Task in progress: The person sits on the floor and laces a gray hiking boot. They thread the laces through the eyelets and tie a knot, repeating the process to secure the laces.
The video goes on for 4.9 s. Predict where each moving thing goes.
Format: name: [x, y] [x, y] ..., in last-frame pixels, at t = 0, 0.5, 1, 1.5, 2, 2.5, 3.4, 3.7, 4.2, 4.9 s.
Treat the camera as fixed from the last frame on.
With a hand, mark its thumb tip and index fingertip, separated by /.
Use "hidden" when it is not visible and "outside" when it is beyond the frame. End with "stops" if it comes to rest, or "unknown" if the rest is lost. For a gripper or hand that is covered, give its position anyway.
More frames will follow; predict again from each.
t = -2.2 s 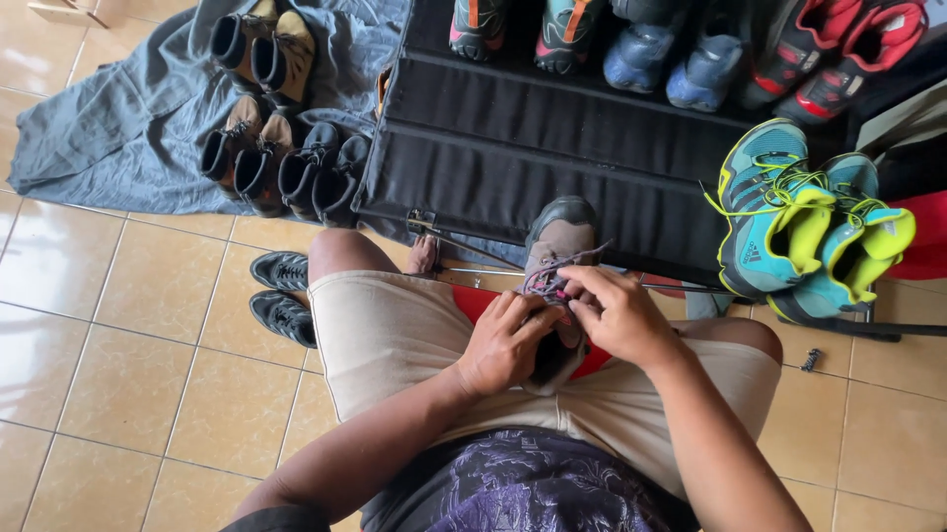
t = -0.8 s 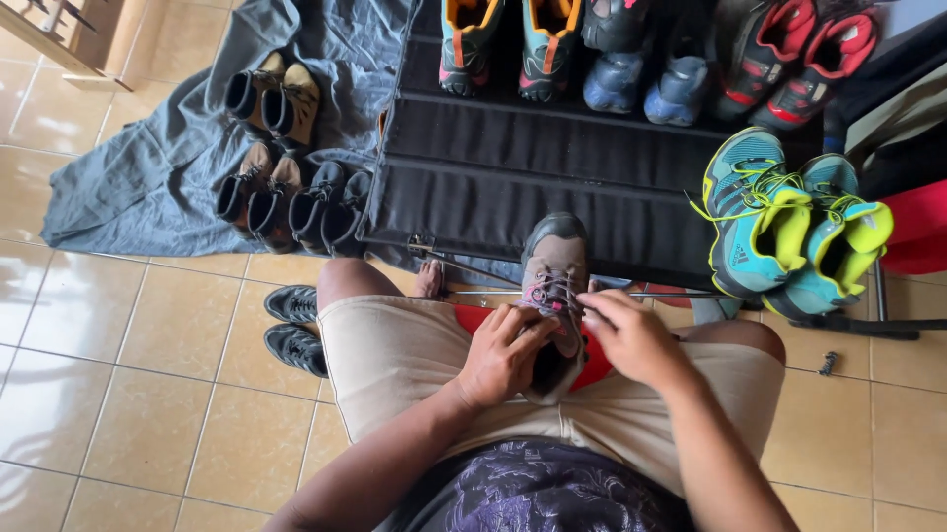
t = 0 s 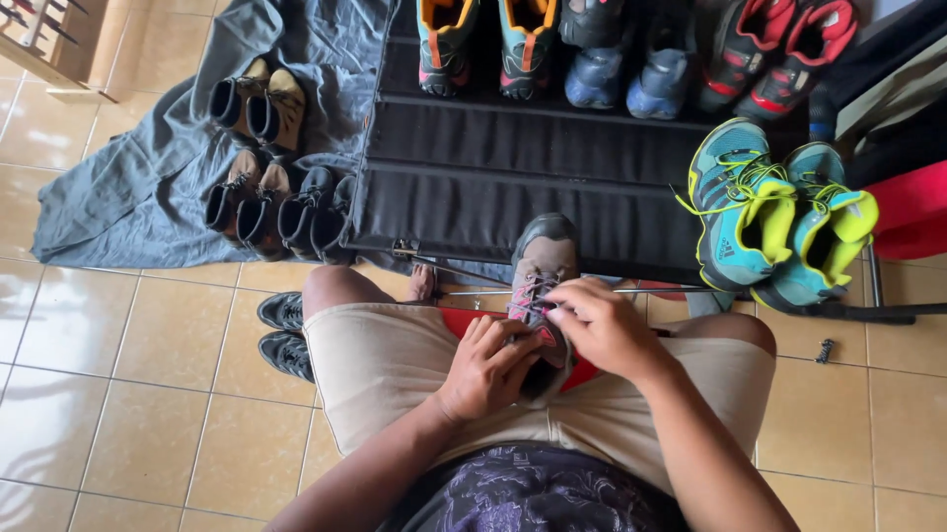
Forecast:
left hand: [537, 354]/[542, 341] [526, 335]/[513, 307] [501, 293]/[503, 299] [528, 293]/[526, 295] [546, 302]/[546, 301] [543, 314]/[539, 302] [528, 334]/[536, 321] [531, 326]/[540, 312] stops
right hand: [553, 309]/[544, 301] [536, 309]/[526, 303] [600, 301]/[598, 291] [649, 281]/[637, 282] [591, 299]/[583, 295] [572, 315]/[567, 312] [566, 325]/[569, 321] [559, 319]/[559, 313] [562, 325]/[568, 324] [550, 318]/[549, 317]

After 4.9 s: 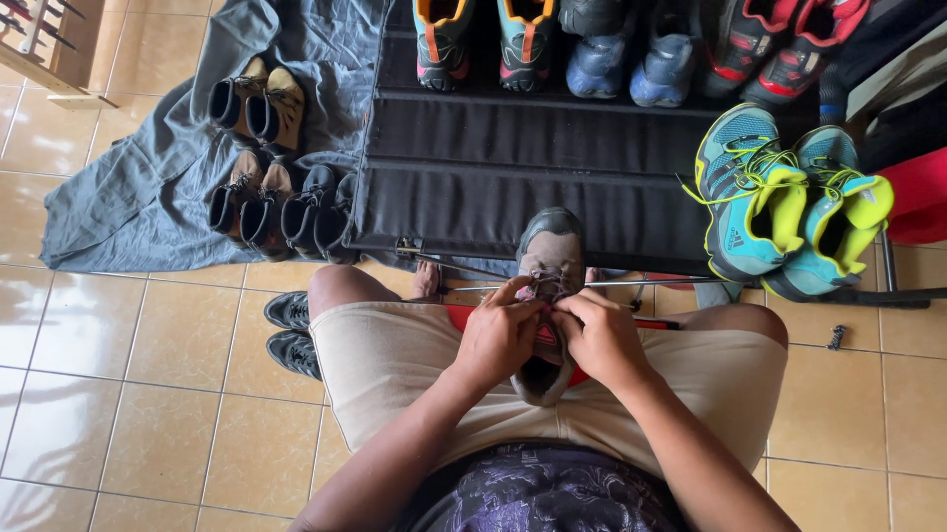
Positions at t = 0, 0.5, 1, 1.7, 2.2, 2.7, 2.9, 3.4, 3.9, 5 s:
left hand: [536, 320]/[544, 307] [517, 318]/[532, 300] [532, 318]/[534, 312] [326, 233]/[333, 243] [531, 322]/[527, 306] [534, 320]/[526, 317] [487, 320]/[483, 321] [545, 337]/[527, 285] [535, 368]/[535, 314] [555, 333]/[568, 319]
right hand: [555, 313]/[554, 311] [548, 314]/[547, 299] [546, 311]/[544, 307] [578, 295]/[571, 278] [572, 305]/[568, 302] [579, 332]/[584, 332] [593, 333]/[598, 333] [561, 337]/[569, 311] [565, 337]/[573, 322] [563, 337]/[577, 339]

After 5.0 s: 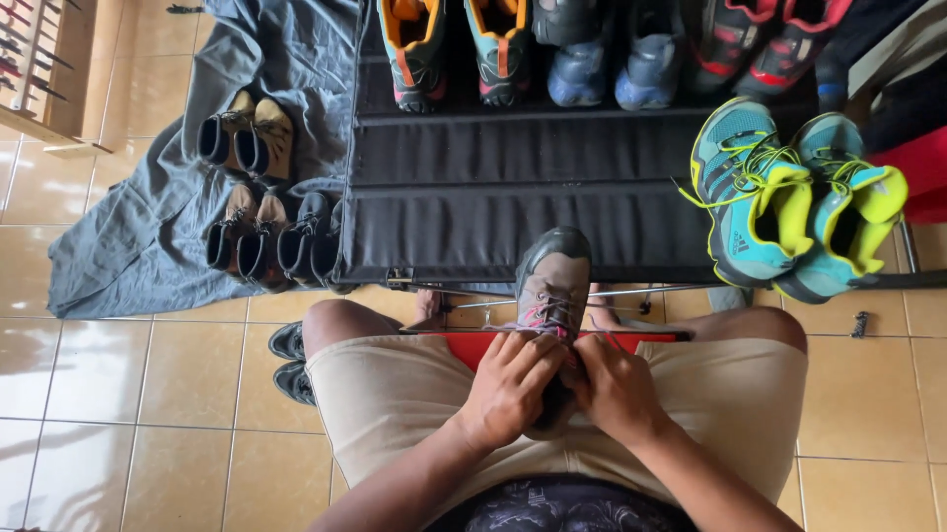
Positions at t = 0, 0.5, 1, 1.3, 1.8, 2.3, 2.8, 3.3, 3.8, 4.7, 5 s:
gray-purple shoelace: [550, 312] [543, 294] [549, 294] [558, 306] [553, 293] [550, 305] [558, 296] [560, 295] [546, 300] [533, 305] [542, 310]
left hand: [554, 367]/[567, 350] [528, 351]/[529, 308] [526, 332]/[552, 312] [524, 347]/[557, 327] [625, 354]/[628, 288] [508, 274]/[511, 271] [559, 354]/[559, 345] [558, 349]/[559, 333] [506, 312]/[510, 315] [237, 245]/[221, 243] [542, 383]/[547, 351]
right hand: [566, 363]/[581, 363] [557, 350]/[565, 331] [568, 347]/[569, 335] [645, 341]/[629, 334] [598, 324]/[590, 313] [677, 337]/[673, 325] [583, 328]/[587, 329] [575, 330]/[576, 325] [584, 325]/[586, 323] [568, 353]/[560, 332] [571, 352]/[576, 344]

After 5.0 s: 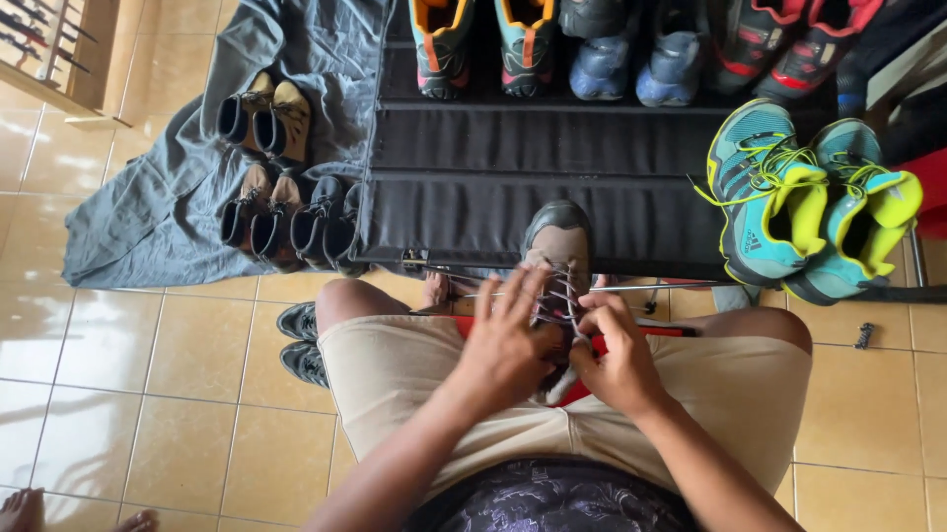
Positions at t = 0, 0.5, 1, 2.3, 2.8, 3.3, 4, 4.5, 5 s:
left hand: [550, 368]/[558, 337] [558, 349]/[554, 327] [526, 324]/[530, 307] [538, 314]/[551, 298] [524, 290]/[528, 268] [484, 289]/[489, 275] [540, 324]/[535, 321] [524, 329]/[522, 331] [519, 328]/[517, 331]
right hand: [581, 340]/[586, 332] [587, 333]/[593, 312] [591, 342]/[590, 315] [615, 354]/[601, 377] [575, 371]/[562, 359] [603, 353]/[587, 346] [540, 317]/[528, 310] [551, 329]/[537, 294] [546, 333]/[530, 282]

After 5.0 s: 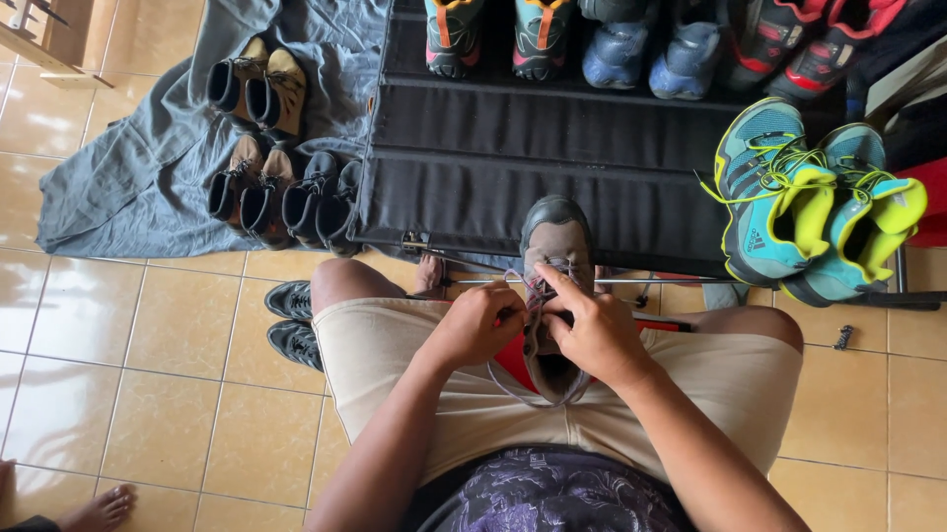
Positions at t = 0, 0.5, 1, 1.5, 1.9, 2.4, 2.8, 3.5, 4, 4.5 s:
gray-purple shoelace: [545, 288] [539, 288] [540, 288] [543, 287] [546, 286] [552, 285] [553, 282] [567, 297] [562, 286] [566, 289]
left hand: [522, 316]/[520, 319] [522, 316]/[512, 318] [529, 310]/[526, 313] [535, 313]/[527, 310] [545, 339]/[528, 314] [540, 330]/[530, 314] [535, 327]/[535, 312] [535, 332]/[539, 277] [566, 347]/[564, 333] [560, 349]/[566, 335]
right hand: [549, 322]/[536, 270] [542, 326]/[531, 262] [546, 323]/[538, 256] [542, 325]/[529, 260] [555, 322]/[539, 288] [559, 326]/[547, 290] [543, 323]/[530, 293] [764, 321]/[770, 287] [575, 349]/[575, 303] [594, 330]/[594, 328]

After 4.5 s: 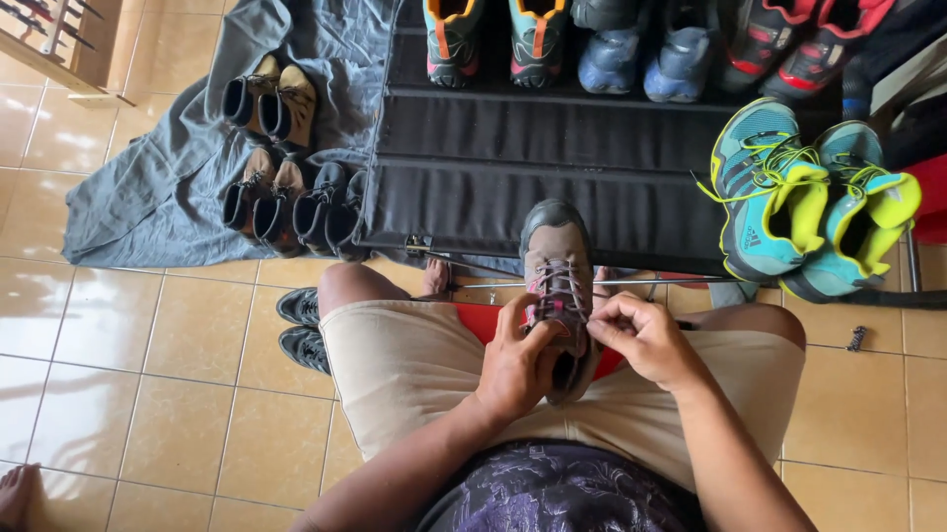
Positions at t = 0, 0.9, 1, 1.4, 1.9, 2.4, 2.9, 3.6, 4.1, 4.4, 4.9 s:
gray-purple shoelace: [561, 287] [565, 293] [565, 294] [562, 298] [563, 292] [570, 287] [570, 285] [573, 285] [577, 296] stops
left hand: [556, 344]/[561, 330] [564, 352]/[570, 348] [558, 347]/[564, 349] [500, 301]/[505, 301] [406, 267]/[393, 230] [560, 273]/[563, 270] [580, 308]/[586, 292] [584, 361]/[573, 322] [609, 360]/[590, 337] [603, 359]/[592, 337] [600, 358]/[594, 335]
right hand: [589, 326]/[590, 324] [603, 310]/[605, 323] [604, 309]/[605, 321] [626, 314]/[624, 323] [690, 316]/[684, 308] [650, 310]/[642, 303] [608, 333]/[611, 326] [598, 316]/[594, 303] [594, 307]/[590, 297] [598, 307]/[597, 292] [596, 315]/[594, 303]

